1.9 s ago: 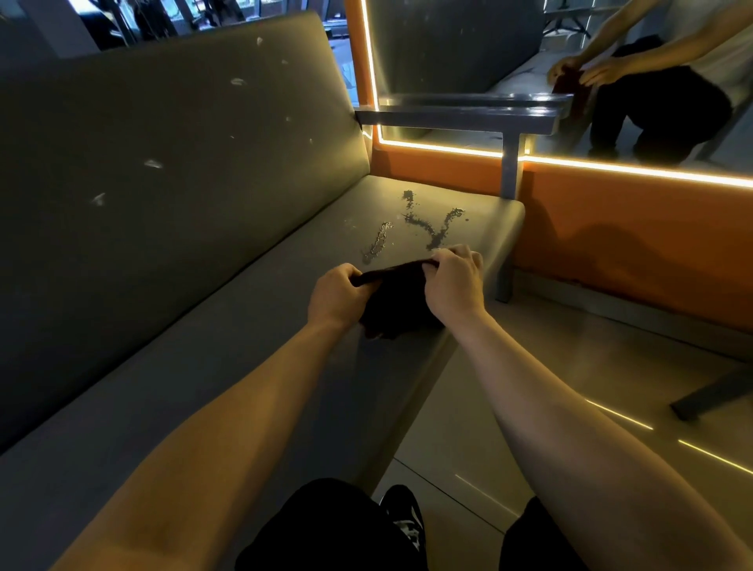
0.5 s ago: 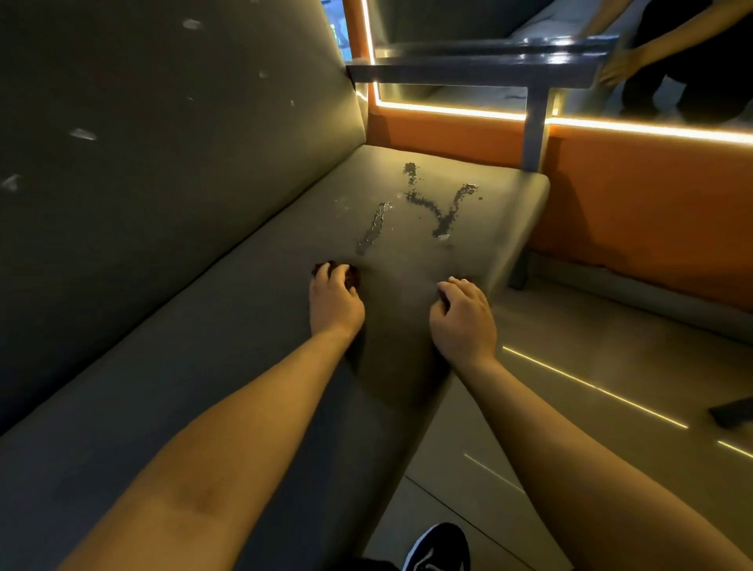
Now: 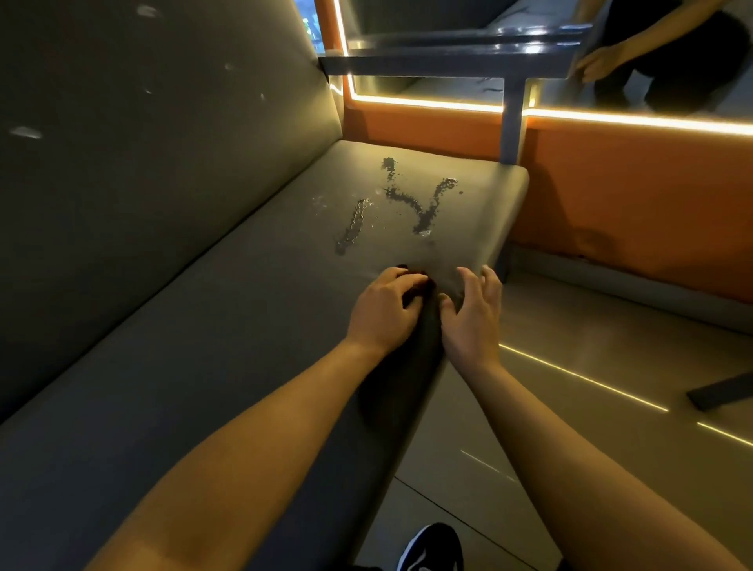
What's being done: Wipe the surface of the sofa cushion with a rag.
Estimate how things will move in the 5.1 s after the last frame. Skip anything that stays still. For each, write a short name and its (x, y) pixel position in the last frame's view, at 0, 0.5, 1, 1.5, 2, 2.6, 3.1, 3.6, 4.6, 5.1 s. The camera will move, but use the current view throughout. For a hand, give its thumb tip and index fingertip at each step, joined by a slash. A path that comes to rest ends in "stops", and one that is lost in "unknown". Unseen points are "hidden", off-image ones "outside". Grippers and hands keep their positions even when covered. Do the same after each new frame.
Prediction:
dark brown rag: (414, 286) (445, 271) (495, 307) (479, 297) (487, 276) (488, 295) (476, 311) (480, 306) (449, 225) (405, 217)
left hand: (416, 293)/(422, 273) (449, 275)/(448, 263) (483, 332)/(502, 305) (445, 294)/(444, 271) (446, 297)/(445, 270) (464, 285)/(456, 257) (465, 285)/(459, 258) (459, 283)/(459, 258) (457, 222)/(446, 195) (411, 223)/(401, 205)
right hand: (444, 298)/(457, 273) (463, 303)/(471, 286) (508, 297)/(526, 292) (478, 301)/(482, 285) (482, 276)/(491, 265) (482, 292)/(489, 279) (472, 312)/(478, 295) (478, 306)/(480, 287) (451, 210)/(441, 212) (479, 223)/(477, 216)

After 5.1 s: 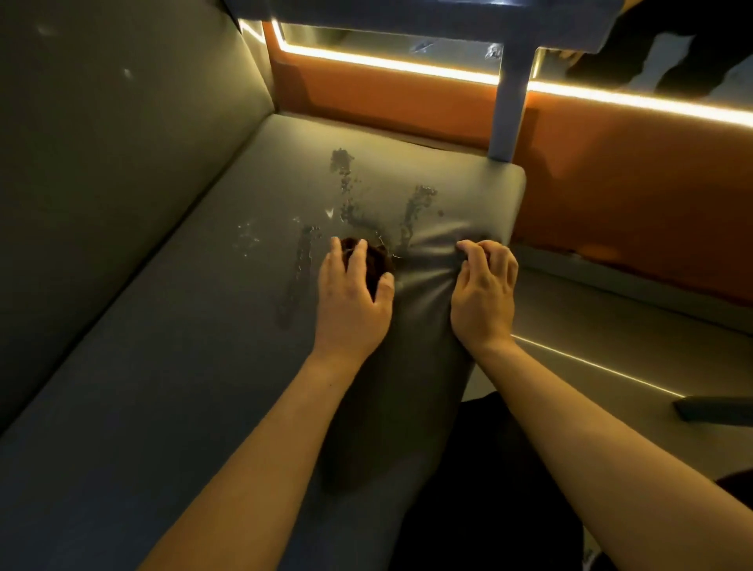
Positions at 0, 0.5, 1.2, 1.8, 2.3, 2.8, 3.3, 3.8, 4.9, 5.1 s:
dark brown rag: (369, 263) (405, 268) (380, 257) (377, 270) (436, 294) (450, 280) (441, 235) (445, 183) (459, 223) (489, 200)
left hand: (378, 275)/(362, 243) (404, 290)/(412, 264) (375, 282)/(384, 253) (367, 289)/(380, 267) (431, 312)/(443, 286) (446, 291)/(449, 265) (392, 259)/(389, 233) (404, 259)/(384, 230) (423, 260)/(426, 229) (469, 262)/(466, 235)
right hand: (468, 264)/(464, 249) (470, 264)/(467, 251) (484, 266)/(472, 248) (466, 278)/(472, 248) (468, 288)/(465, 258) (464, 285)/(460, 265) (454, 240)/(438, 227) (462, 199)/(447, 175) (479, 231)/(458, 207) (504, 216)/(486, 189)

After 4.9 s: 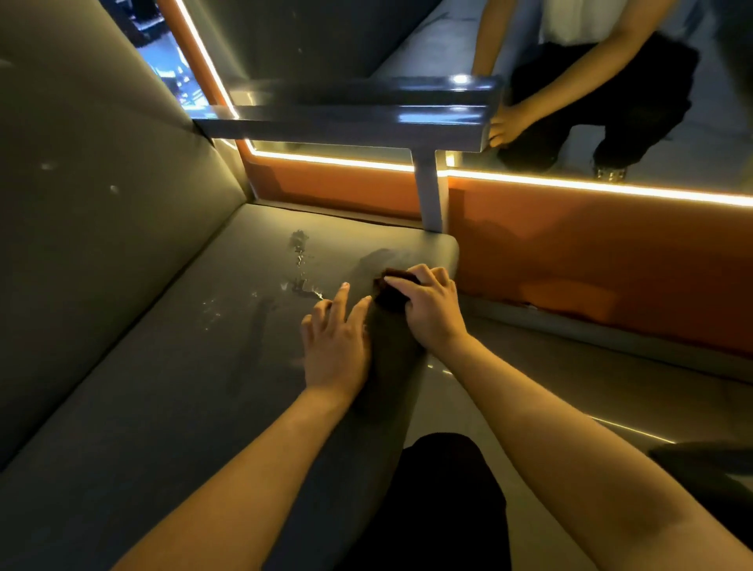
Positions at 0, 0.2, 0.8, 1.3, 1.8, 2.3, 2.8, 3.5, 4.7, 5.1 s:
dark brown rag: (394, 290) (420, 268) (458, 255) (453, 258) (423, 283) (310, 296) (201, 301) (215, 313) (291, 364) (235, 286)
left hand: (360, 324)/(364, 297) (403, 324)/(401, 299) (419, 305)/(416, 283) (418, 307)/(415, 284) (426, 315)/(411, 285) (309, 304)/(310, 278) (197, 319)/(195, 296) (202, 332)/(211, 307) (267, 370)/(286, 352) (223, 299)/(231, 281)
right hand: (412, 295)/(392, 275) (434, 281)/(418, 258) (463, 279)/(464, 249) (458, 274)/(459, 252) (440, 288)/(436, 269) (318, 298)/(299, 296) (258, 361)/(276, 324) (281, 369)/(284, 323) (296, 375)/(302, 350) (304, 342)/(314, 309)

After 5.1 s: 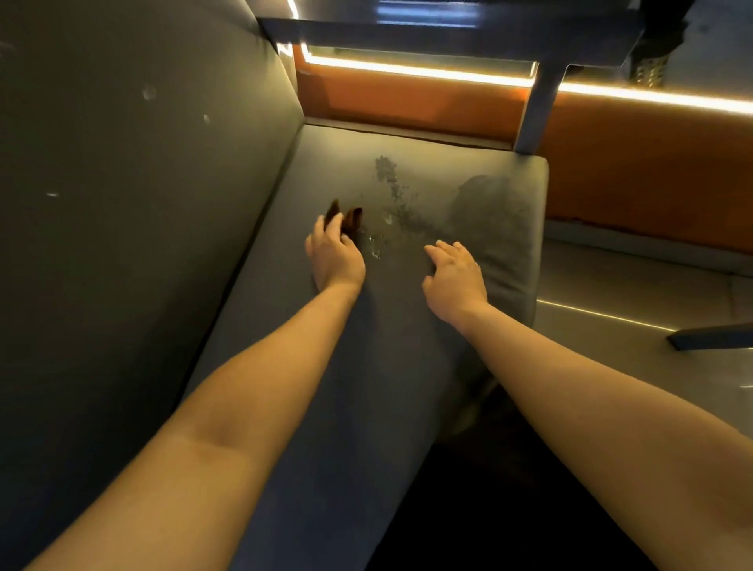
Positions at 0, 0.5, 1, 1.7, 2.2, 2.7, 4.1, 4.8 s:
dark brown rag: (344, 223) (431, 245) (419, 227) (378, 210) (368, 213) (425, 241) (535, 188) (525, 206)
left hand: (337, 236)/(335, 217) (421, 252)/(423, 236) (407, 228)/(411, 214) (375, 226)/(371, 216) (357, 223)/(356, 208) (418, 244)/(417, 242) (504, 222)/(496, 198) (504, 222)/(496, 200)
right hand: (433, 273)/(431, 242) (446, 257)/(443, 229) (449, 260)/(445, 231) (447, 262)/(447, 230) (451, 270)/(446, 231) (443, 265)/(443, 238) (537, 183)/(546, 174) (538, 194)/(547, 196)

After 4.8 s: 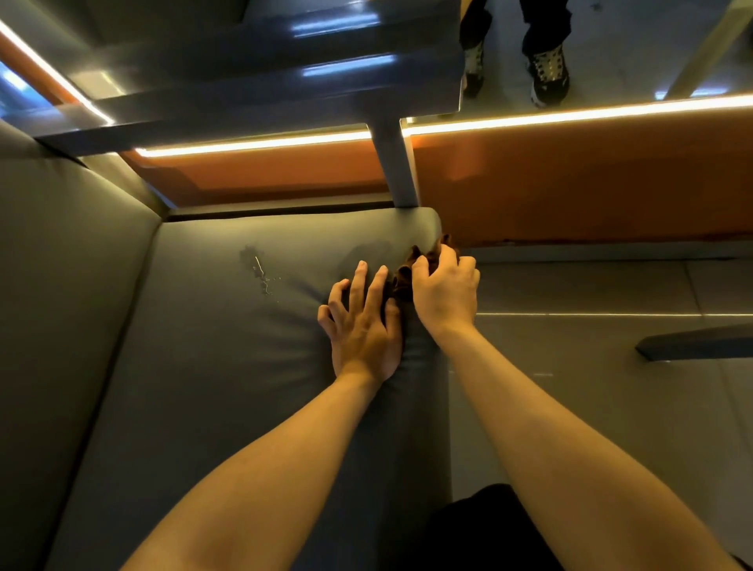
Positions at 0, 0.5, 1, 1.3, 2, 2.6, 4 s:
dark brown rag: (418, 268) (402, 259) (368, 286) (288, 302) (303, 253) (288, 247) (361, 237)
left hand: (389, 301)/(380, 271) (398, 319)/(378, 274) (360, 307)/(349, 263) (292, 314)/(295, 290) (316, 259)/(316, 246) (287, 251)/(277, 238) (344, 230)/(335, 216)
right hand: (425, 256)/(441, 249) (399, 270)/(394, 264) (376, 267)/(371, 250) (290, 281)/(285, 284) (358, 272)/(362, 246) (380, 267)/(390, 235) (427, 265)/(432, 244)

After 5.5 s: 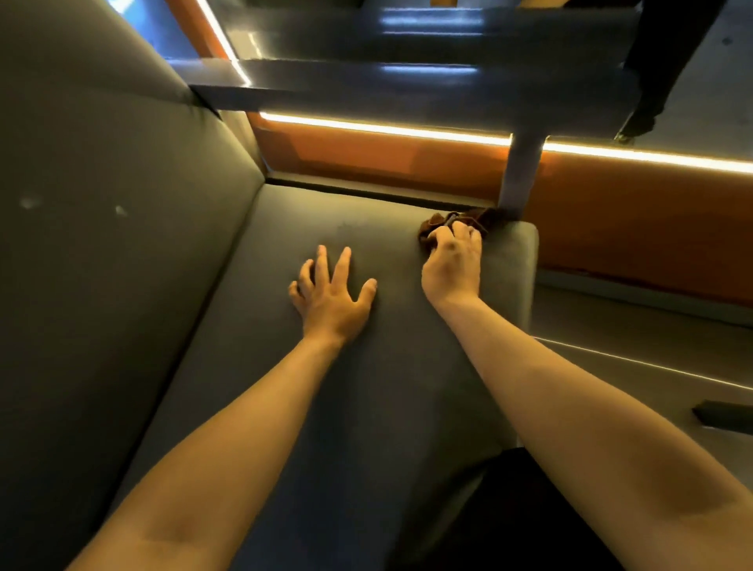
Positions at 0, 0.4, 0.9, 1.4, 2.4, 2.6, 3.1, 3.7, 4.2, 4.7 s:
dark brown rag: (454, 227) (398, 222) (349, 221) (363, 224) (340, 315) (304, 330) (279, 266) (352, 222) (385, 213) (294, 253)
left hand: (369, 282)/(345, 250) (370, 282)/(341, 250) (372, 281)/(340, 253) (370, 282)/(341, 254) (363, 330)/(332, 283) (295, 333)/(293, 302) (310, 277)/(297, 252) (365, 244)/(352, 212) (377, 224)/(382, 209) (296, 283)/(287, 252)
right hand: (442, 249)/(435, 236) (412, 243)/(400, 228) (349, 245)/(338, 235) (357, 252)/(349, 244) (334, 319)/(328, 301) (307, 321)/(291, 315) (386, 270)/(383, 240) (398, 249)/(391, 231) (399, 254)/(395, 231) (378, 290)/(374, 258)

